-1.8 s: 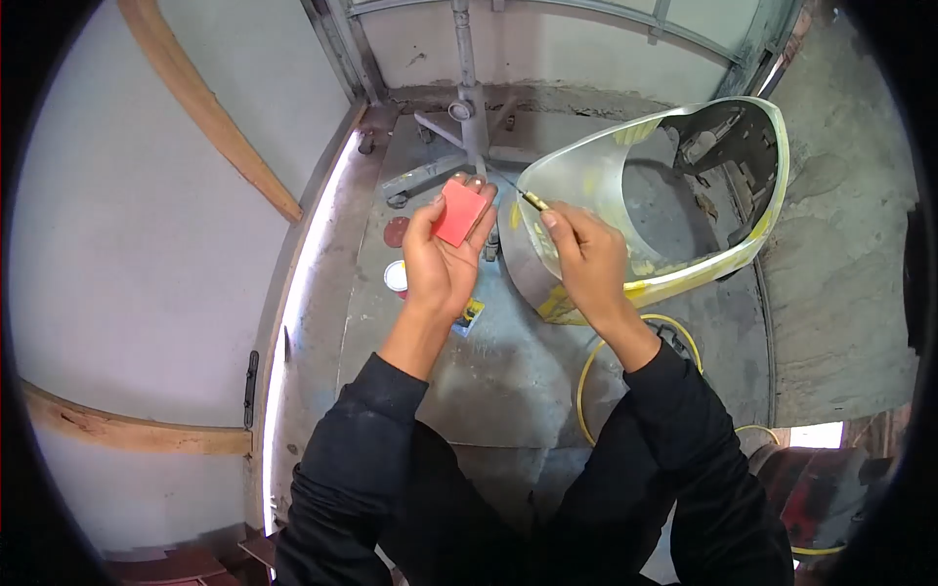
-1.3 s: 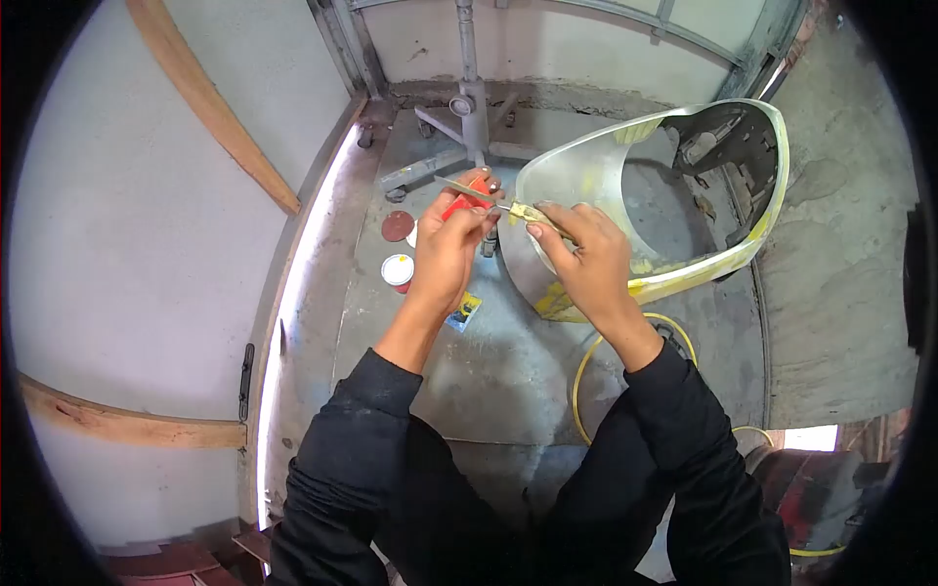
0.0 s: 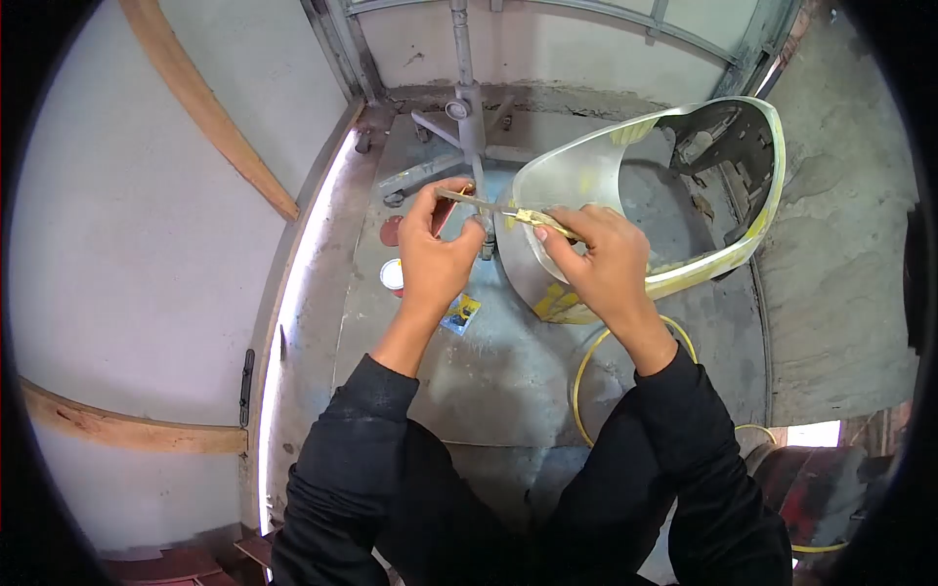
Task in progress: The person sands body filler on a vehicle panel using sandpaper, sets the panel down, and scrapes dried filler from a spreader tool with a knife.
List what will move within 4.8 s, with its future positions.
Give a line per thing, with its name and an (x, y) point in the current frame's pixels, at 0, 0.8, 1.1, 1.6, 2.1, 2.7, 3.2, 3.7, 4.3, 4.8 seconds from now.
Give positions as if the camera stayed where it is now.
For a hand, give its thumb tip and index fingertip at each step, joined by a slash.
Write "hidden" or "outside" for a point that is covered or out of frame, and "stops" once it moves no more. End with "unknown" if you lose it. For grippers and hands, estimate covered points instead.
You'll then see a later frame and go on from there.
red plastic filler spreader: (446, 209) (485, 229) (504, 229) (509, 223) (517, 223) (505, 215) (457, 206) stops
yellow and black utility knife: (523, 215) (527, 198) (528, 207) (561, 185) (571, 190) (549, 212) (513, 222) stops
left hand: (475, 219)/(468, 186) (471, 199)/(481, 185) (481, 201)/(484, 203) (474, 210)/(484, 216) (462, 209)/(471, 214) (507, 227)/(516, 210) (466, 215)/(470, 193) (474, 209)/(473, 209) (478, 210)/(471, 216) (475, 219)/(468, 225)
right hand: (546, 234)/(558, 217) (496, 264)/(508, 233) (507, 241)/(512, 231) (523, 220)/(526, 230) (537, 216)/(549, 234) (519, 229)/(519, 244) (522, 236)/(526, 218) (527, 233)/(534, 209) (533, 229)/(538, 203) (532, 237)/(536, 211)

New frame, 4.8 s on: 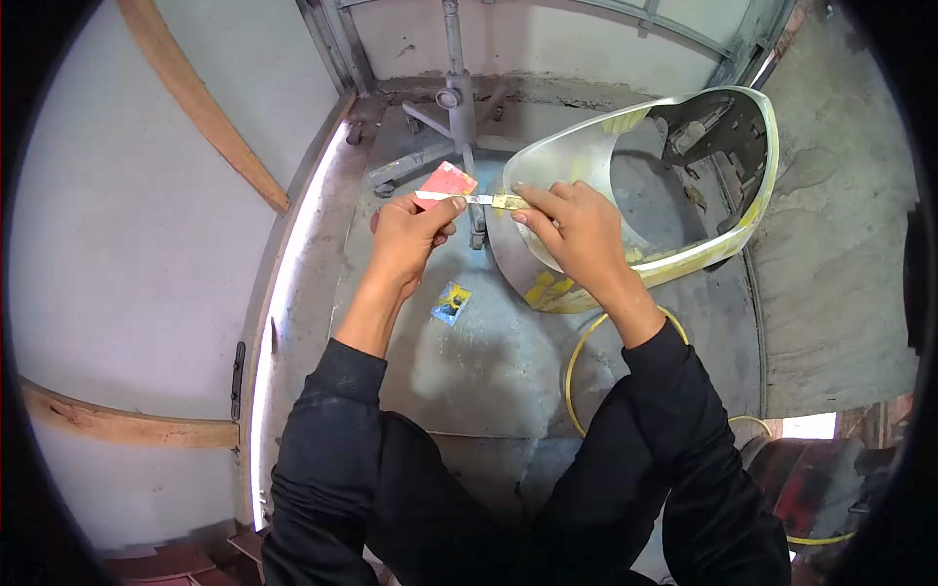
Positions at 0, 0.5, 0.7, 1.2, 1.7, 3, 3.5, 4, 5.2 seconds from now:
yellow and black utility knife: (506, 201) (519, 186) (504, 203) (505, 195) (508, 192) (516, 192) (509, 202) (505, 205) (507, 192)
left hand: (463, 202)/(456, 207) (451, 197)/(456, 200) (448, 195)/(455, 192) (450, 193)/(454, 191) (448, 191)/(454, 193) (442, 202)/(452, 205) (438, 205)/(446, 207) (438, 205)/(447, 202) (454, 195)/(457, 193)
right hand: (521, 219)/(525, 193) (533, 202)/(534, 186) (521, 215)/(525, 198) (520, 210)/(527, 193) (524, 207)/(528, 191) (534, 206)/(537, 186) (525, 216)/(530, 196) (522, 217)/(528, 195) (521, 206)/(527, 193)

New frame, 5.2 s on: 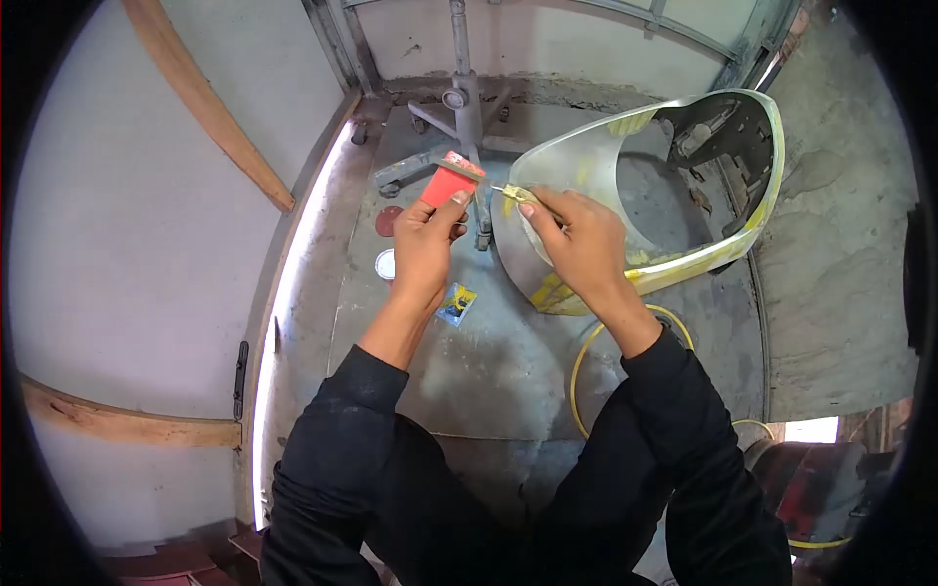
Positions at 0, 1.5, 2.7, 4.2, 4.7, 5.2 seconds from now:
red plastic filler spreader: (451, 182) (450, 180) (441, 177) (451, 204) (449, 202) (459, 202)
yellow and black utility knife: (516, 193) (517, 193) (533, 175) (507, 200) (494, 211) (501, 191)
left hand: (462, 195)/(465, 194) (458, 193)/(463, 187) (452, 189)/(453, 188) (439, 204)/(446, 215) (438, 201)/(442, 215) (454, 207)/(454, 225)
right hand: (530, 208)/(536, 195) (530, 207)/(535, 192) (546, 191)/(548, 184) (523, 215)/(529, 201) (516, 223)/(518, 228) (521, 216)/(519, 212)

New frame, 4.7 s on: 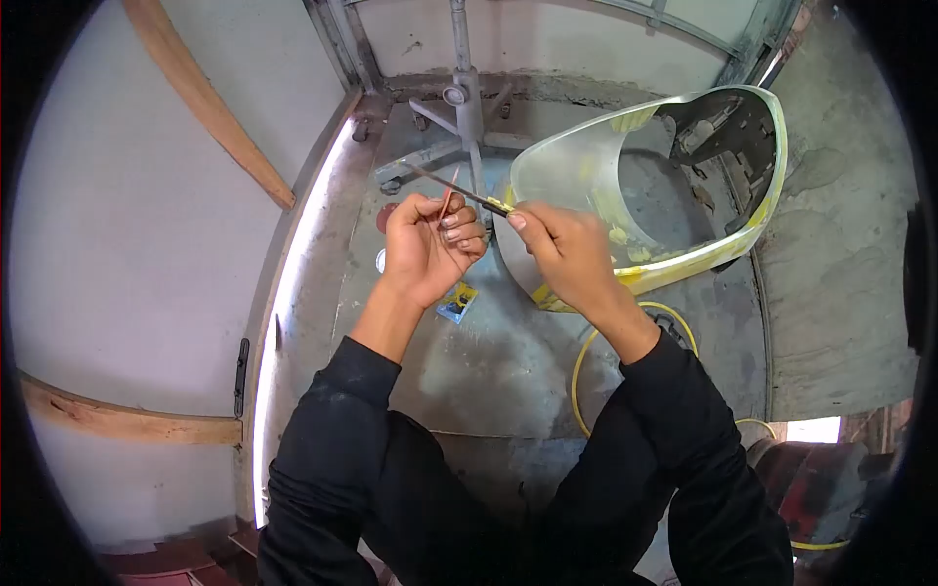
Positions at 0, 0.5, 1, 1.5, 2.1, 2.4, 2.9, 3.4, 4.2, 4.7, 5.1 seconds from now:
yellow and black utility knife: (494, 207) (500, 186) (485, 201) (501, 190) (495, 201) (505, 194) (493, 214) (504, 199) (489, 204) (501, 195) (498, 202)
left hand: (437, 197)/(441, 211) (454, 203)/(454, 221) (457, 202)/(460, 222) (458, 203)/(455, 222) (449, 199)/(446, 216) (449, 199)/(445, 218) (441, 194)/(440, 211) (443, 196)/(452, 205) (448, 196)/(449, 211) stops

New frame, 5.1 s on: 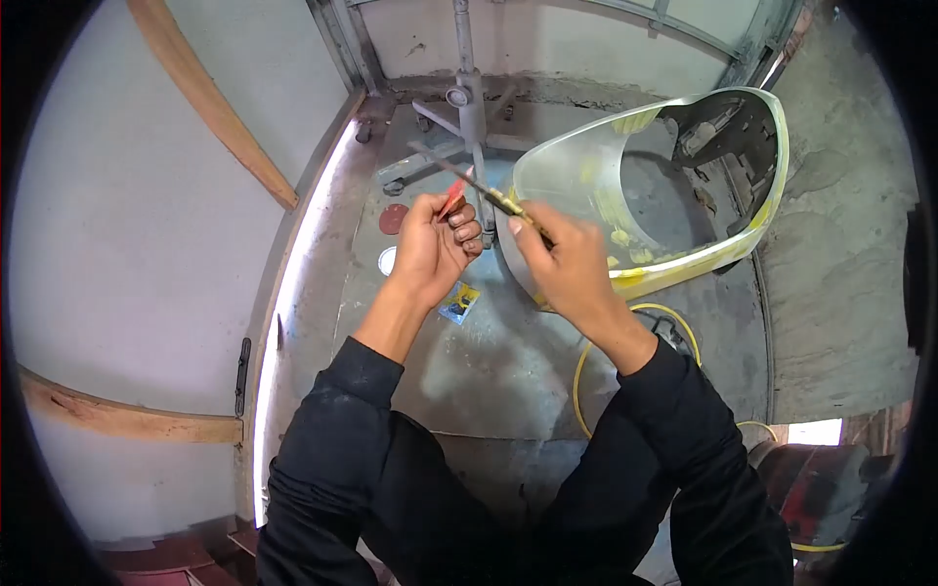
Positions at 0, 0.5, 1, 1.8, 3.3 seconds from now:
red plastic filler spreader: (453, 196) (451, 193) (453, 178) (412, 167) (446, 170)
yellow and black utility knife: (500, 201) (495, 208) (522, 187) (513, 197) hidden
left hand: (449, 194)/(449, 209) (446, 193)/(447, 206) (449, 188)/(453, 192) (413, 180)/(410, 169) (447, 185)/(447, 175)
right hand: (520, 224)/(522, 221) (516, 229)/(521, 226) (534, 212)/(535, 214) (534, 219)/(530, 195) (531, 222)/(507, 180)

